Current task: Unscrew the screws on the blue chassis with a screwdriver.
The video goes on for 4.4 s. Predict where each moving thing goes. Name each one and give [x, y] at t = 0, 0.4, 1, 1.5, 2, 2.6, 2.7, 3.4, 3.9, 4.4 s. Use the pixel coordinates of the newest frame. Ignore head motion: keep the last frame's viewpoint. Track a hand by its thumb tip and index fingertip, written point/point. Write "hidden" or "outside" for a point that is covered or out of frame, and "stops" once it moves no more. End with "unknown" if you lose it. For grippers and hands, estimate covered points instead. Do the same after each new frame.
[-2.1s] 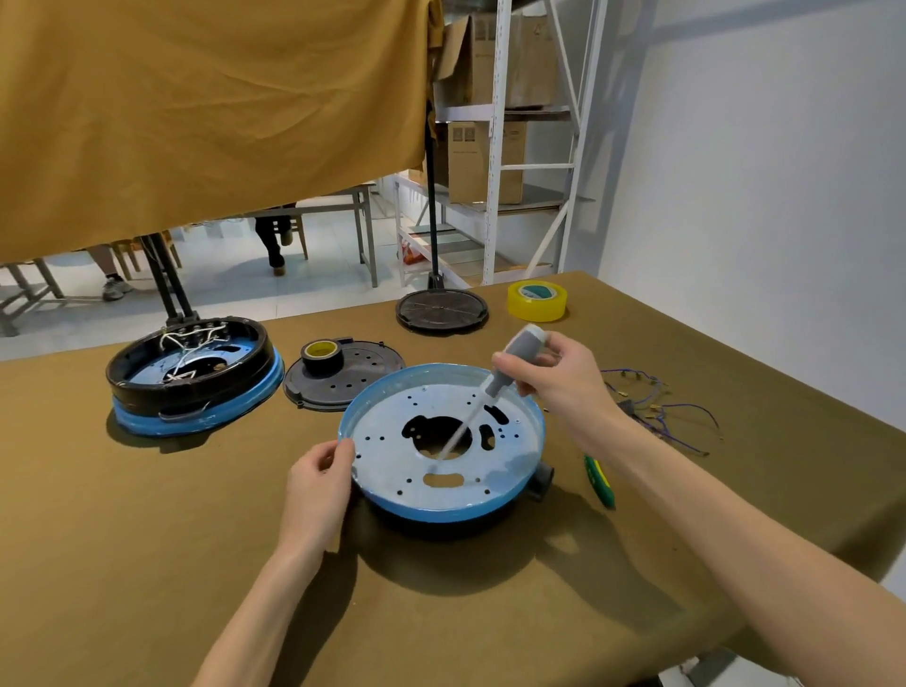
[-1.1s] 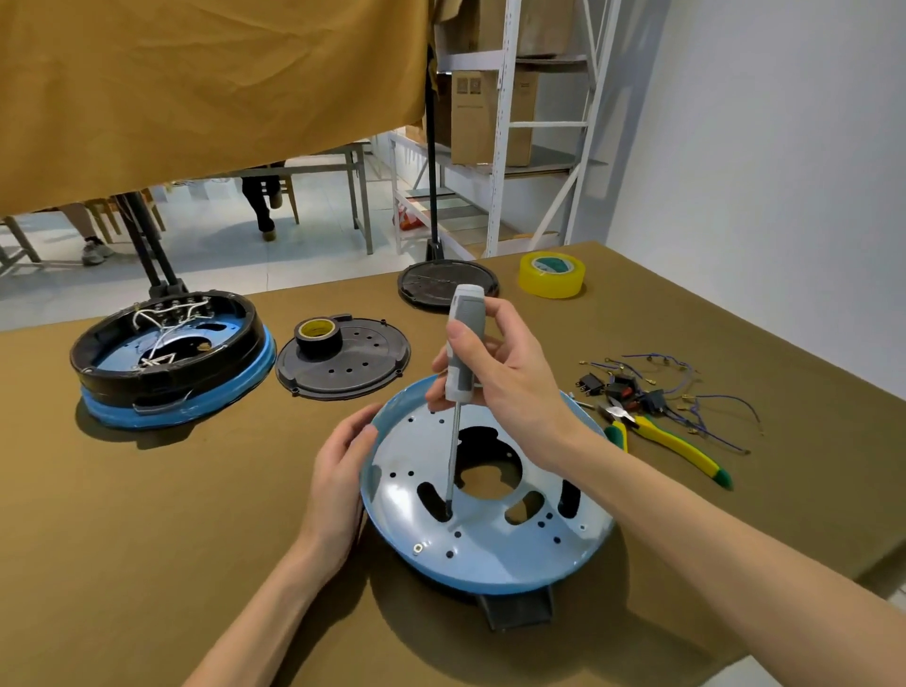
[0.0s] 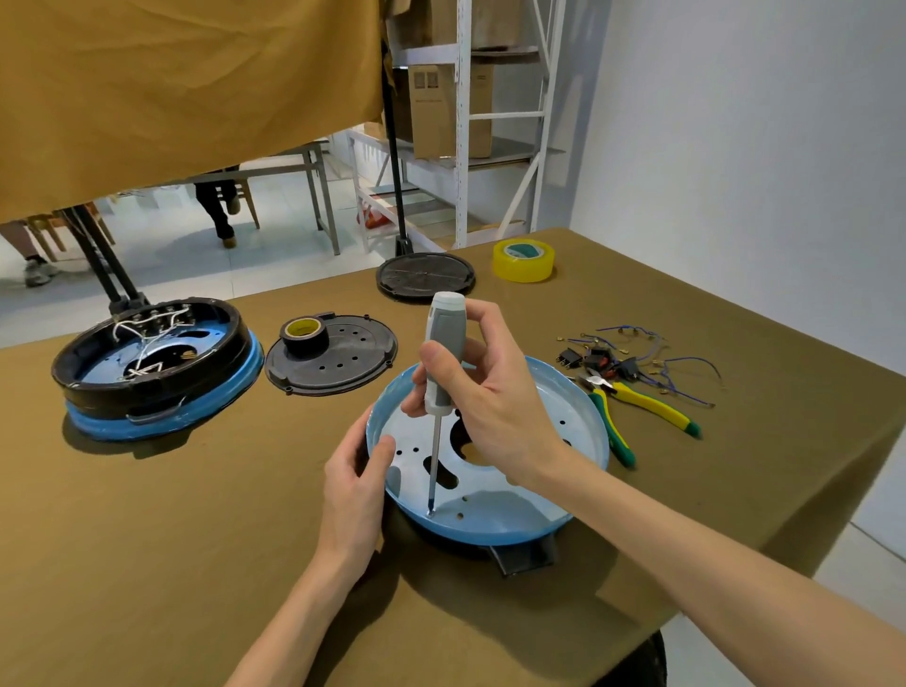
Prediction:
gray-handled screwdriver: [439, 397] [430, 405] [434, 412] [469, 416] [459, 425] [466, 422] [470, 417] stops
left hand: [390, 432]/[380, 396] [394, 430]/[384, 394] [441, 476]/[460, 459] [475, 491]/[488, 478] [479, 488]/[493, 488] [495, 499]/[493, 486] [496, 496]/[496, 484] [495, 500]/[483, 495] [494, 491]/[492, 488] [500, 495]/[482, 485]
right hand: [427, 344]/[434, 318] [395, 373]/[425, 322] [399, 383]/[404, 326] [439, 368]/[444, 329] [391, 383]/[428, 372] [467, 327]/[408, 371] [464, 317]/[407, 372] [467, 338]/[449, 367] [477, 304]/[428, 371] [462, 323]/[432, 386]

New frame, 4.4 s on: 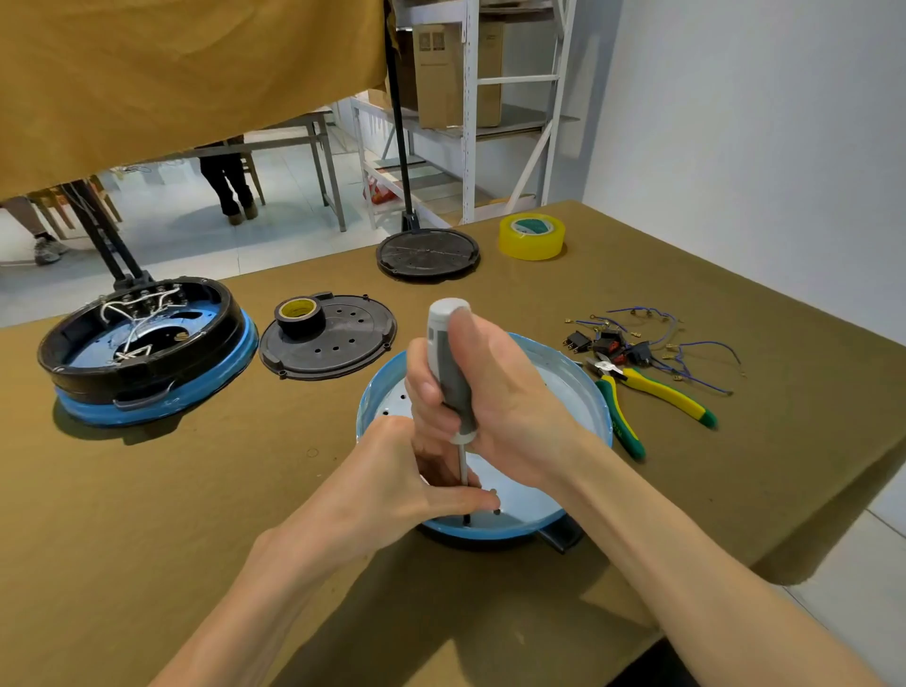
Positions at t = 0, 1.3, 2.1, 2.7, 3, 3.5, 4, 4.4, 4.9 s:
left hand: [497, 494]/[478, 482] [479, 499]/[482, 487] [493, 505]/[468, 490] [483, 499]/[477, 487] [486, 504]/[464, 483] [471, 498]/[467, 502] [469, 492]/[471, 494] [454, 497]/[467, 467] [460, 503]/[472, 462]
right hand: [451, 310]/[421, 379] [432, 335]/[413, 357] [438, 304]/[393, 351] [425, 321]/[422, 355] [414, 337]/[404, 362] [445, 318]/[405, 358] [435, 304]/[392, 351] [439, 313]/[403, 358] [461, 297]/[391, 333]

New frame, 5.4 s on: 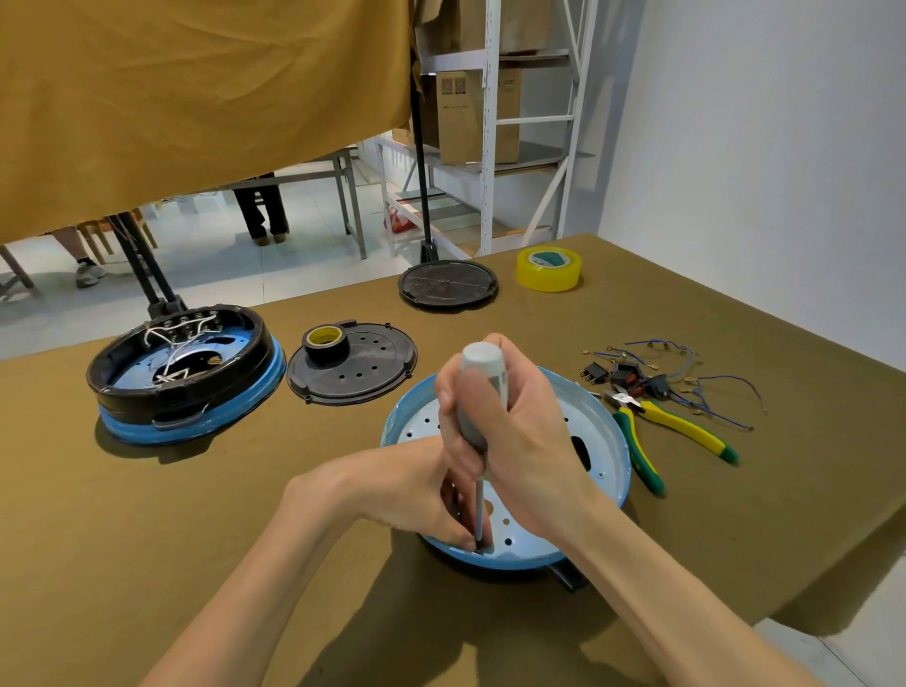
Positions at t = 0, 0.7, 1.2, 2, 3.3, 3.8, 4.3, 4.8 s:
round blue chassis with black base: [505, 467] [505, 467] [505, 467] [502, 463] [500, 455] [499, 456] [515, 407] [507, 397]
gray-handled screwdriver: [480, 446] [478, 463] [546, 374] [613, 422] hidden hidden [622, 443] [622, 443]
left hand: [481, 534]/[494, 501] [480, 535]/[492, 503] [485, 536]/[489, 537] [401, 454]/[413, 435] [416, 430]/[421, 411] [406, 420]/[424, 407] [433, 405]/[460, 400] [443, 409]/[460, 397]
right hand: [448, 355]/[440, 385] [485, 347]/[435, 412] [555, 269]/[512, 316] [571, 377]/[601, 390] [433, 516]/[432, 516] [430, 509]/[428, 507] [452, 417]/[455, 423] [464, 385]/[455, 389]

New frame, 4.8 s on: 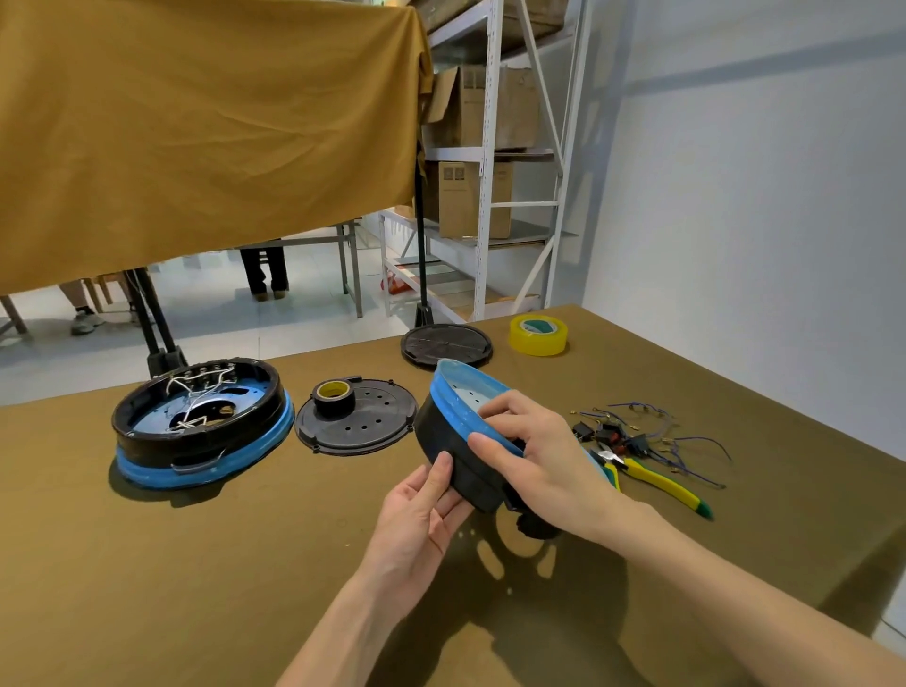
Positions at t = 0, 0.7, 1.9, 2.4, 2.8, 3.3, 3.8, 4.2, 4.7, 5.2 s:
round blue chassis with black base: [507, 446] [494, 461] [494, 465] [514, 485] [522, 493] stops
gray-handled screwdriver: [601, 474] [601, 474] [527, 383] [439, 388] [432, 397] [439, 402] [446, 403] [444, 398] stops
small silver screw: [471, 591] [471, 591] [471, 591] [471, 591] [432, 507] [433, 500] [433, 499] [434, 497] stops
left hand: [450, 456]/[463, 446] [430, 463]/[441, 483] [428, 472]/[422, 500] [421, 468]/[426, 497] stops
right hand: [471, 434]/[462, 438] [438, 520]/[425, 487] [515, 365]/[504, 368] [437, 349]/[431, 363] [431, 363]/[428, 383] [421, 336]/[432, 340] [414, 334]/[432, 348] [414, 328]/[424, 346] [421, 331]/[413, 357] [446, 326]/[411, 346]

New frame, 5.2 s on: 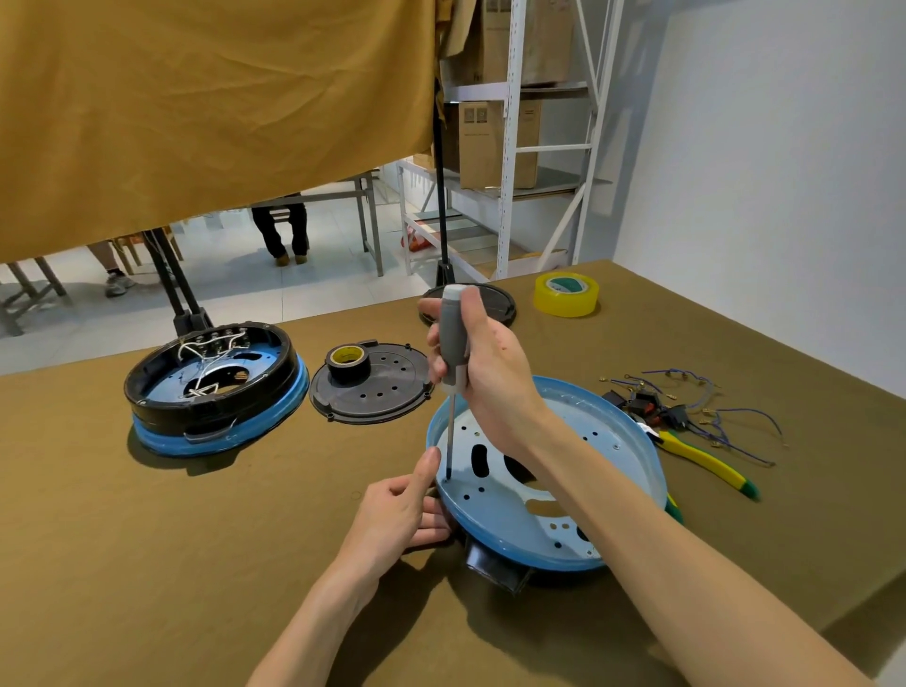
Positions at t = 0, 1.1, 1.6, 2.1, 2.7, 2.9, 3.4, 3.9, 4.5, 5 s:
round blue chassis with black base: [546, 475] [545, 473] [543, 473] [505, 446] [493, 444] [498, 446] [512, 452] [512, 455] [540, 494] [539, 494]
gray-handled screwdriver: [453, 378] [453, 380] [450, 371] [648, 418] [591, 405] stops
small silver screw: [449, 480] [453, 475] [444, 469] [444, 469] [444, 469] hidden hidden hidden hidden [425, 474]
left hand: [435, 448]/[445, 476] [432, 447]/[445, 478] [432, 448]/[443, 477] [410, 439]/[424, 472] [395, 437]/[418, 472] [396, 440]/[421, 467] [401, 444]/[423, 463] [409, 442]/[426, 469] [416, 444]/[441, 491] [421, 446]/[444, 492]
right hand: [461, 289]/[423, 313] [452, 314]/[421, 332] [446, 307]/[422, 330] [607, 379]/[631, 388] [541, 360]/[546, 366] [413, 452]/[434, 453] [418, 452]/[445, 467] [425, 460]/[428, 462] [426, 467]/[435, 468] [433, 465]/[436, 467]

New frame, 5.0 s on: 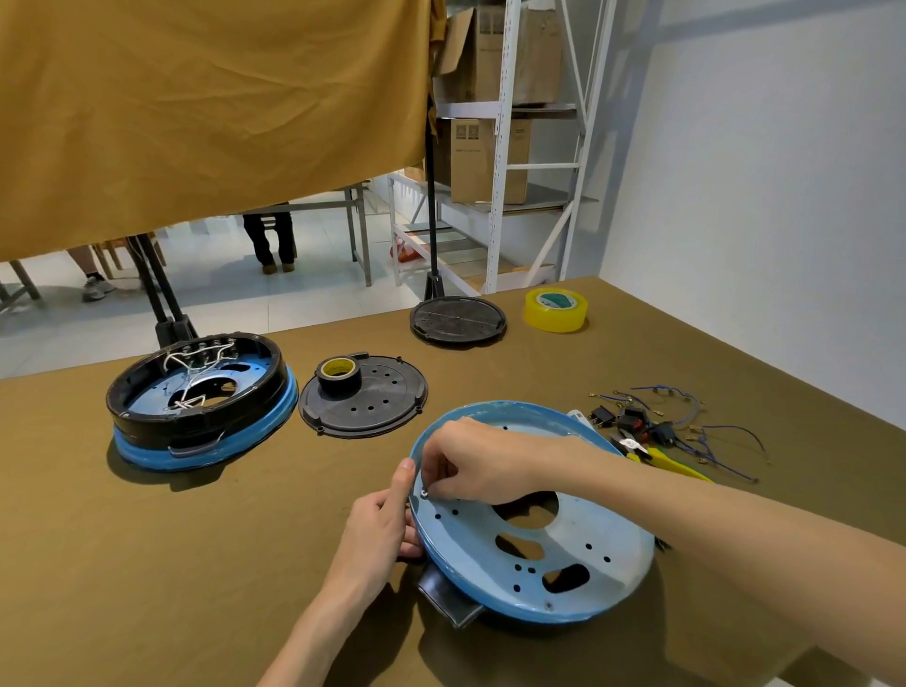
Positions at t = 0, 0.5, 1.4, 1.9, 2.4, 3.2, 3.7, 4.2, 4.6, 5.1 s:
round blue chassis with black base: [532, 511] [532, 511] [530, 511] [528, 511] [527, 512] [528, 511] [528, 510] [525, 510] [468, 476] [451, 461]
small silver screw: [425, 494] [426, 495] hidden hidden hidden hidden hidden [487, 431] [559, 431] [616, 430]
left hand: [415, 463]/[437, 509] [416, 462]/[439, 504] [415, 462]/[438, 506] [414, 461]/[437, 502] [416, 462]/[438, 502] [412, 462]/[438, 500] [413, 461]/[437, 500] [408, 461]/[428, 505] [361, 449]/[392, 486] [351, 446]/[373, 478]
right hand: [426, 481]/[429, 484] [426, 490]/[421, 476] [416, 483]/[436, 485] [428, 483]/[421, 485] [415, 484]/[431, 484] [424, 484]/[419, 484] [416, 485]/[427, 483] [490, 412]/[483, 412] [584, 413]/[592, 420] [596, 406]/[599, 417]

